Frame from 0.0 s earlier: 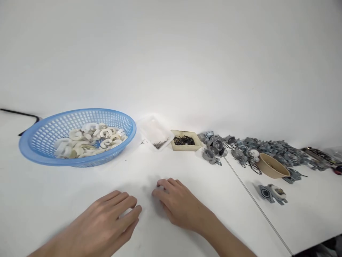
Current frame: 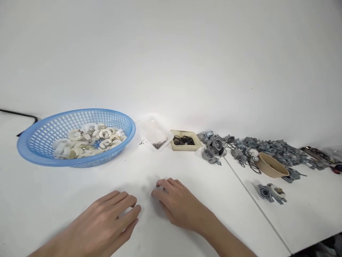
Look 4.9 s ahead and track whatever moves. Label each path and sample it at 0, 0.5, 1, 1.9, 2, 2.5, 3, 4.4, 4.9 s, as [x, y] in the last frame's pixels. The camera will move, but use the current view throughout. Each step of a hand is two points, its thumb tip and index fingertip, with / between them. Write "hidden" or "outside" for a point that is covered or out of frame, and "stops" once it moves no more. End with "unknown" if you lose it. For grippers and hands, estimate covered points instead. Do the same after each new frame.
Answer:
left hand: [135, 214]/[140, 216] [133, 213]/[136, 215] [133, 214]/[133, 219] unknown

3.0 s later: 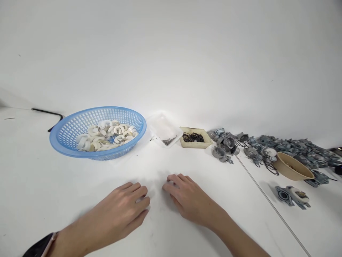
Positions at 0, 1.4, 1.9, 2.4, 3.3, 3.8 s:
left hand: [144, 206]/[144, 212] [149, 205]/[148, 209] [149, 205]/[151, 207] [148, 204]/[149, 207] [145, 204]/[148, 206] [144, 206]/[144, 209]

